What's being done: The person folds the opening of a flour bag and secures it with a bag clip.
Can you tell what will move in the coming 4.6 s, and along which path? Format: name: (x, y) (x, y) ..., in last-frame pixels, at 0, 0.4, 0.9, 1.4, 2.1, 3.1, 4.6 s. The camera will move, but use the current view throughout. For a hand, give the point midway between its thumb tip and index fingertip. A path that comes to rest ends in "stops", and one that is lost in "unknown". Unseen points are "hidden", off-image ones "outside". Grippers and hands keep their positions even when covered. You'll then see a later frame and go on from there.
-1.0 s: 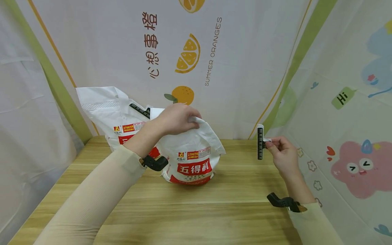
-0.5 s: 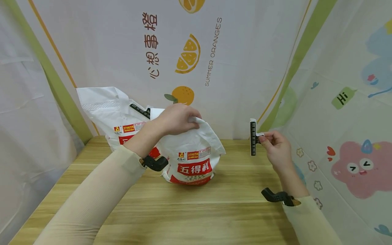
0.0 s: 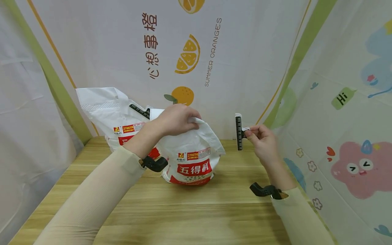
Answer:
black and white bag clip: (240, 132) (229, 130) (220, 131) (214, 136) (212, 138) (210, 139) (213, 137)
left hand: (196, 126) (196, 126) (196, 126) (196, 126) (194, 125) (194, 124) (201, 118)
right hand: (244, 132) (232, 130) (223, 130) (216, 134) (214, 135) (212, 137) (219, 153)

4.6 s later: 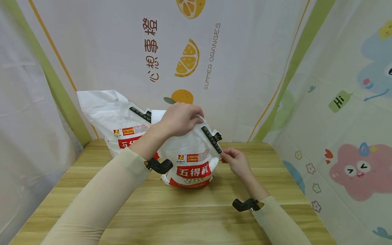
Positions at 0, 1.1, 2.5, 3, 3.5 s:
left hand: (200, 120) (157, 117) (157, 151) (168, 158) (178, 165)
right hand: (218, 155) (217, 156) (219, 155) (210, 161) (201, 170)

